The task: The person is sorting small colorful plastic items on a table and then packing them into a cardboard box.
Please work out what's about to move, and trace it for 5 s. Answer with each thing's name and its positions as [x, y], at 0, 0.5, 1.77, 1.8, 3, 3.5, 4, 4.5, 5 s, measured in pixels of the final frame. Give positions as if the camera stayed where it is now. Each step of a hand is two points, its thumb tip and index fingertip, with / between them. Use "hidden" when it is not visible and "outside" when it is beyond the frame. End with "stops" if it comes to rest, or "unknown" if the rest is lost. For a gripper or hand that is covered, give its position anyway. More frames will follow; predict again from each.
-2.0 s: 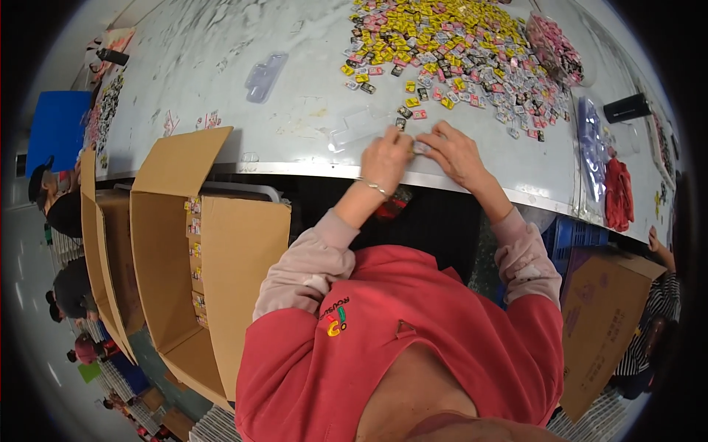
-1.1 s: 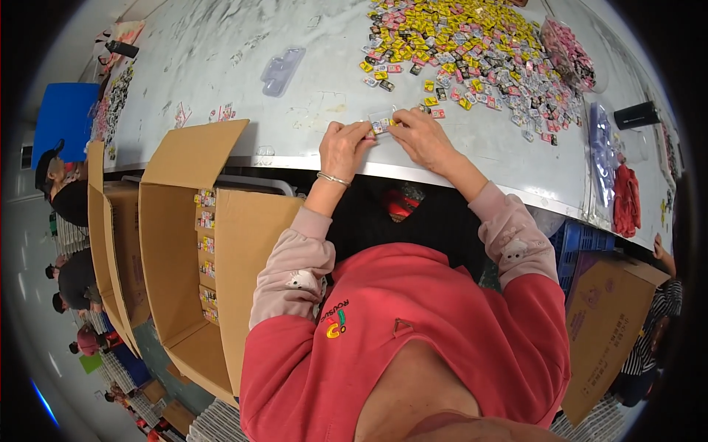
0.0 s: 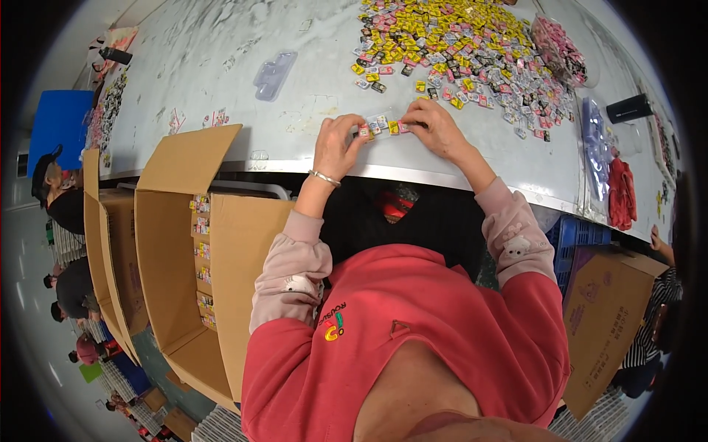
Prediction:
clear plastic blister tray: [375, 125] [379, 127] [376, 129] [377, 129] [373, 131] [373, 131] [373, 133] [403, 138] [405, 137]
row of small colorful plastic pieces: [379, 127] [383, 129] [381, 131] [383, 131] [374, 134] [374, 134] [374, 138] [406, 141] [410, 142]
small black plastic piece: hidden hidden [421, 119] [421, 117] [476, 125] [404, 104] [373, 123] [407, 127] hidden
small yellow plastic piece: hidden hidden hidden hidden [467, 115] [467, 115] [467, 115] [477, 120] [417, 124]
left hand: [366, 137]/[365, 124] [385, 139]/[385, 125] [391, 144]/[394, 123] [393, 136]/[397, 117] [440, 102]/[447, 99] [360, 114]/[356, 106] [361, 122]/[358, 116] [395, 157]/[387, 114] [409, 155]/[410, 128]
right hand: [411, 130]/[407, 122] [410, 124]/[410, 118] [433, 115]/[429, 109] [430, 118]/[426, 112] [476, 124]/[476, 119] [403, 109]/[404, 102] [391, 111]/[391, 109] [470, 118]/[474, 110] [416, 118]/[417, 115]

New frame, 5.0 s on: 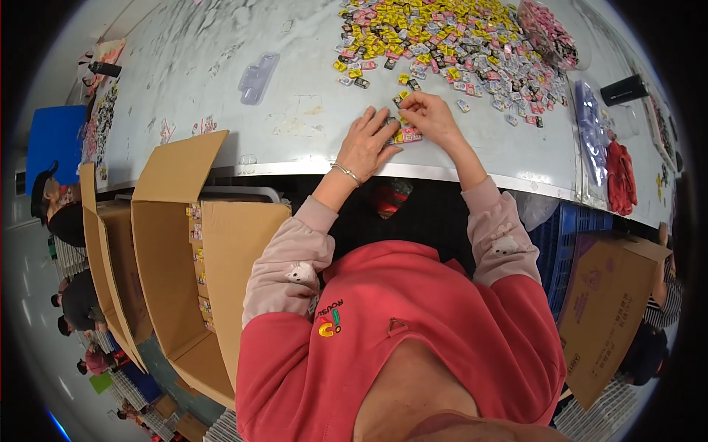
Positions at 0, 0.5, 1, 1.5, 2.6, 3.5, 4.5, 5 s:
clear plastic blister tray: [392, 131] [383, 134] [384, 135] [378, 138] [381, 118] [195, 227] [216, 223] [210, 226]
row of small colorful plastic pieces: [397, 136] [384, 138] [385, 139] [375, 142] [379, 116] [195, 227] [216, 225] [211, 227]
left hand: [397, 149]/[396, 123] [382, 143]/[379, 117] [368, 155]/[368, 137] [371, 151]/[360, 133] [336, 123]/[329, 108] [180, 238]/[180, 237] [199, 231]/[199, 231] [197, 234]/[192, 232]
right hand: [402, 111]/[403, 108] [395, 120]/[399, 117] [390, 125]/[383, 117] [378, 139]/[375, 134] [414, 111]/[412, 109] [332, 117]/[334, 111] [356, 110]/[355, 108] [351, 114]/[350, 112]

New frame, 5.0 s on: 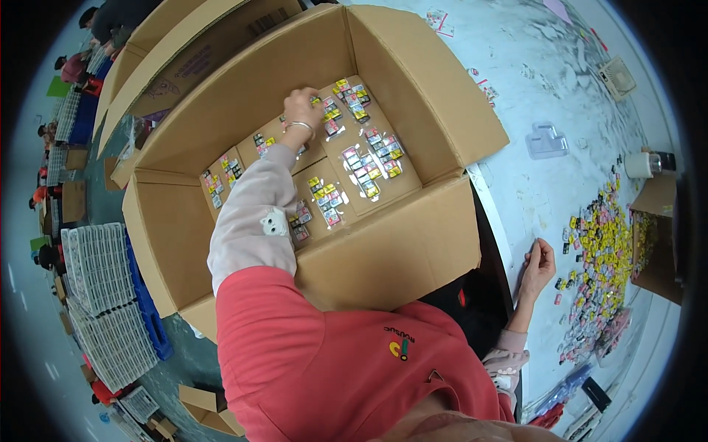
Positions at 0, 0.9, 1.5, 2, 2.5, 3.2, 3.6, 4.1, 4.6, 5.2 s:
clear plastic blister tray: [330, 115] [347, 110] [321, 113] hidden hidden hidden hidden hidden hidden hidden
clear plastic blister tray: hidden hidden hidden hidden hidden [566, 162] [566, 162] [539, 131] [550, 221] [534, 214]
left hand: [310, 103]/[307, 94] [352, 110]/[353, 104] [311, 108]/[309, 95] [351, 62]/[347, 46] [536, 279]/[560, 266] [544, 261]/[561, 244] [551, 197]/[559, 193] [523, 126]/[519, 122] [540, 227]/[542, 227] [535, 293]/[555, 281]
right hand: [537, 242]/[536, 238] [532, 241]/[532, 237] [531, 241]/[531, 237] [528, 237]/[530, 231] [569, 293]/[582, 296] [559, 280]/[574, 277] [556, 287]/[568, 285] [568, 300]/[579, 300] [553, 275]/[571, 272] [549, 291]/[563, 289]

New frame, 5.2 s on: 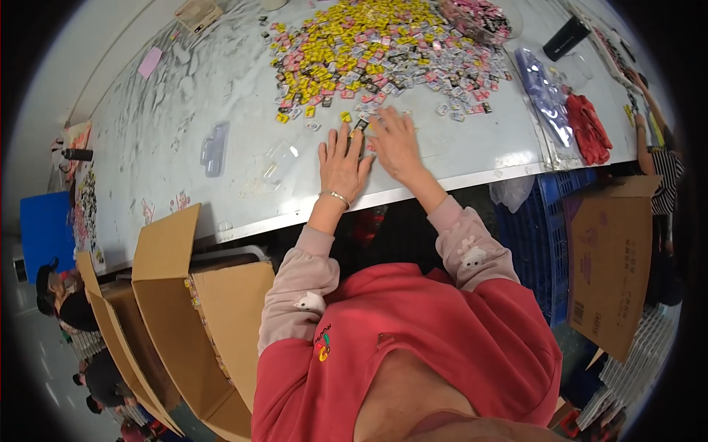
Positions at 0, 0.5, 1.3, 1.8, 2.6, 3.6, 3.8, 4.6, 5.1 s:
clear plastic blister tray: [281, 159] [281, 159] [281, 159] [273, 156] [266, 163] stops
left hand: [369, 159]/[359, 131] [363, 167]/[357, 139] [338, 165]/[329, 145] [283, 166]/[282, 154] [349, 180]/[354, 153] [366, 181]/[359, 161] [365, 179]/[361, 163] [351, 143]/[350, 131] [352, 183]/[350, 164]
right hand: [375, 135]/[377, 116] [411, 130]/[414, 110] [556, 127]/[561, 127] [544, 118]/[543, 112] [401, 162]/[394, 150] [393, 160]/[386, 148] [387, 162]/[379, 155] [421, 146]/[412, 131] [401, 167]/[390, 146]

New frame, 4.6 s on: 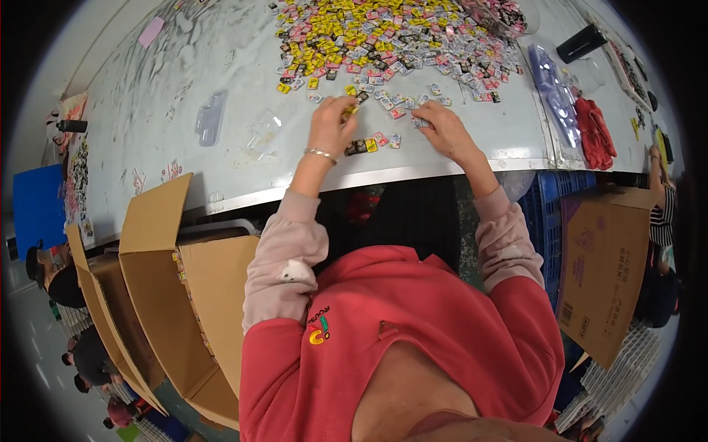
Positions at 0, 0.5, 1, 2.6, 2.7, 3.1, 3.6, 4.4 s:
clear plastic blister tray: [263, 133] [263, 133] [274, 121] [295, 135] [295, 135] [297, 135] [307, 131] [305, 134]
left hand: [353, 117]/[353, 105] [351, 159]/[350, 139] [293, 135]/[290, 120] [369, 151]/[369, 134] [369, 151]/[369, 134] [302, 149]/[302, 135] [305, 153]/[306, 140] [367, 154]/[369, 140]
right hand: [426, 126]/[418, 111] [403, 146]/[394, 124] [400, 111]/[399, 104] [392, 152]/[380, 126] [393, 153]/[381, 126] [424, 144]/[412, 112] [421, 147]/[414, 121] [394, 154]/[380, 135]

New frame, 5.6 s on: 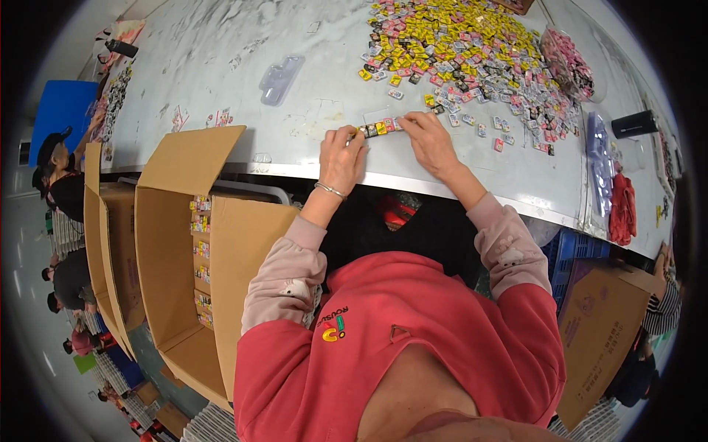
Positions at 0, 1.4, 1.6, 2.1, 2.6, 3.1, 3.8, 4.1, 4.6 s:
clear plastic blister tray: [378, 125] [391, 137] [391, 137] [391, 137] [391, 137] [391, 137] [391, 140] [388, 145] [386, 145]
row of small yellow, black and pink plastic pieces: [381, 128] [391, 141] [391, 141] [391, 141] [391, 141] [391, 141] [391, 143] [387, 148] [387, 149]
small pink plastic piece: hidden [398, 124] [367, 106] [380, 119] [373, 124] [378, 125] [381, 129] stops
small pink plastic piece: hidden hidden hidden [459, 82] [397, 117] [390, 129] [392, 130] [391, 136] [389, 135]
left hand: [363, 149]/[363, 138] [396, 125]/[398, 121] [363, 100]/[366, 97] [378, 121]/[377, 118] [374, 120]/[372, 118] [379, 119]/[377, 118] [382, 123]/[378, 119] [387, 133]/[383, 128] [367, 158]/[369, 132]
right hand: [414, 134]/[403, 120] [449, 112]/[448, 100] [450, 86]/[450, 81] [455, 92]/[457, 88] [397, 113]/[401, 111] [392, 126]/[395, 122] [438, 100]/[438, 95] [433, 100]/[433, 93] [401, 132]/[405, 130]

